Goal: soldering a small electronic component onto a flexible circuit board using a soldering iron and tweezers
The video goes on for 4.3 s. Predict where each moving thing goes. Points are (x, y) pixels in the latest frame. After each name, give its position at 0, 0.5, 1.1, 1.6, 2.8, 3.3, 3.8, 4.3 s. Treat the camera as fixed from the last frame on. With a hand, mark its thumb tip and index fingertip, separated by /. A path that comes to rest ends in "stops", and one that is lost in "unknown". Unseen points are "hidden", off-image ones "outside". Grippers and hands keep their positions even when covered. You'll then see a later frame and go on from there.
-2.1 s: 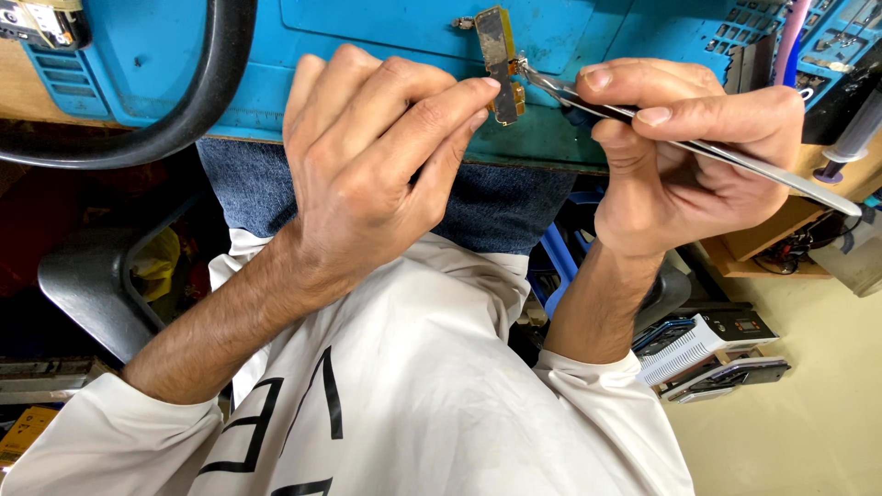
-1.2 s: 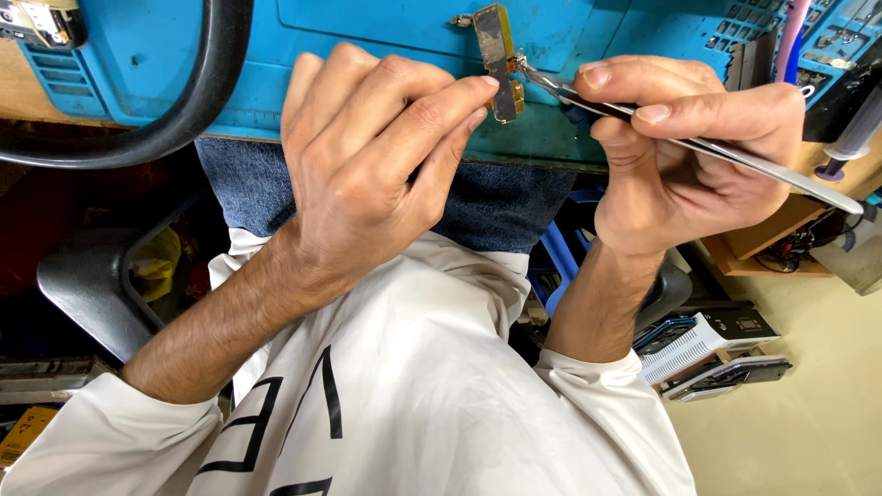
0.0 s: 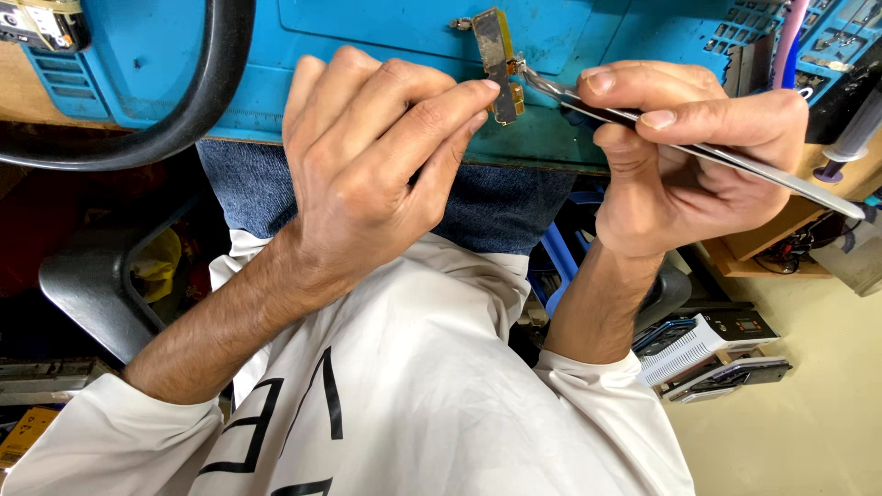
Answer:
flexible circuit board with orange ribbon: (496, 66) (501, 67) (504, 67) (519, 82) (508, 195) (479, 258) (461, 302) (464, 308)
metal tweezers: (699, 149) (711, 148) (720, 146) (794, 145) (613, 262) (548, 367) (558, 416) (568, 395)
left hand: (481, 90)/(490, 90) (482, 91)/(492, 91) (486, 97)/(495, 95) (493, 117)/(502, 113) (483, 236)/(471, 207) (480, 255)/(468, 230) (457, 292)/(475, 283) (453, 291)/(476, 285)
right hand: (608, 120)/(652, 117) (624, 121)/(675, 115) (639, 121)/(687, 115) (707, 130)/(767, 123) (535, 236)/(545, 239) (505, 255)/(505, 253) (544, 281)/(522, 273) (520, 262)/(505, 265)

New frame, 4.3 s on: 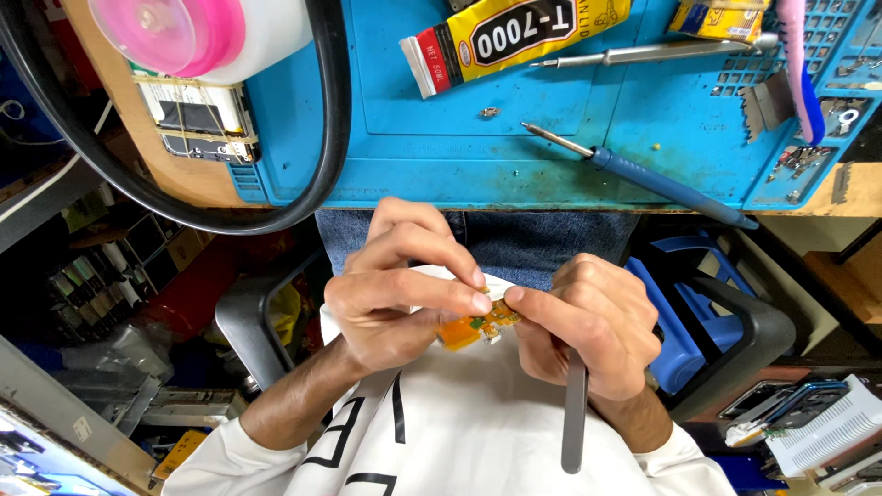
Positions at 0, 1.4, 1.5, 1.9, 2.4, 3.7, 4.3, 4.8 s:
flexible circuit board with orange ribbon: (480, 322) (505, 319) (510, 276) (517, 259) (533, 263) (543, 294) (542, 302) (510, 261)
metal tweezers: (575, 400) (634, 372) (621, 300) (602, 240) (592, 221) (604, 242) (618, 258) (710, 265)
left hand: (464, 305)/(483, 303) (485, 331)/(497, 314) (494, 308)/(496, 294) (484, 238)/(488, 257) (485, 232)/(496, 279) (493, 275)/(505, 322) (490, 282)/(499, 326) (457, 265)/(471, 296)
right hand: (529, 289)/(517, 292) (536, 323)/(526, 313) (541, 298)/(549, 297) (551, 263)/(557, 268) (565, 261)/(558, 275) (574, 290)/(569, 297) (574, 301)/(571, 306) (712, 280)/(660, 257)

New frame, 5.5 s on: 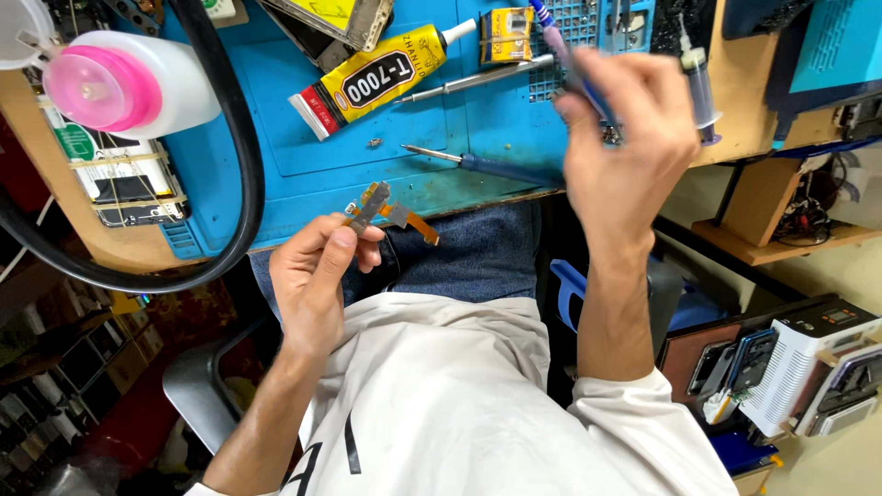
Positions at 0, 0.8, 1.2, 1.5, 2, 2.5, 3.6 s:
flexible circuit board with orange ribbon: (383, 209) (374, 216) (358, 215) (449, 200) (479, 154) (494, 168) (494, 168)
metal tweezers: (590, 91) (607, 48) (607, 48) (607, 48) (607, 48) (607, 48) hidden
blue-handled soldering iron: (503, 169) (503, 169) (515, 173) (649, 146) (643, 149) (598, 168) (627, 238)
left hand: (347, 231)/(375, 237) (346, 242)/(380, 248) (325, 243)/(364, 240) (425, 234)/(452, 219) (465, 197)/(482, 169) (504, 240)/(520, 210) (474, 262)/(499, 252)
right hand: (559, 90)/(572, 54) (502, 158)/(509, 143) (541, 182)/(552, 166) (643, 184)/(644, 169) (656, 182)/(653, 169) (631, 185)/(646, 179) (662, 246)/(640, 228)

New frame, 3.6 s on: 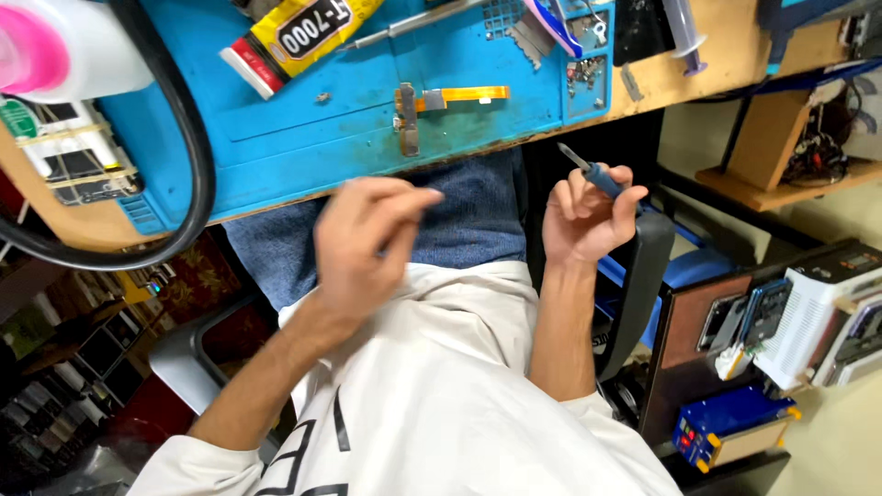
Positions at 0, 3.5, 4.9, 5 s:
blue-handled soldering iron: (604, 180) (733, 162) (487, 169) (485, 169)
right hand: (640, 186)/(615, 168) (750, 146)/(725, 160) (458, 161)/(478, 167) (456, 161)/(476, 166)

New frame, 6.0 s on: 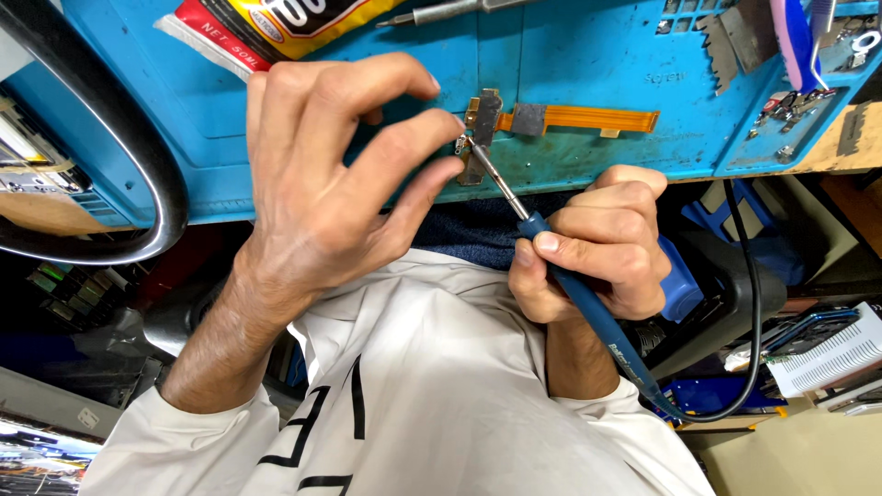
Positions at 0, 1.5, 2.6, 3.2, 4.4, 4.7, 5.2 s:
left hand: (459, 152)/(449, 115) (463, 132)/(455, 127) (462, 128)/(454, 119) stops

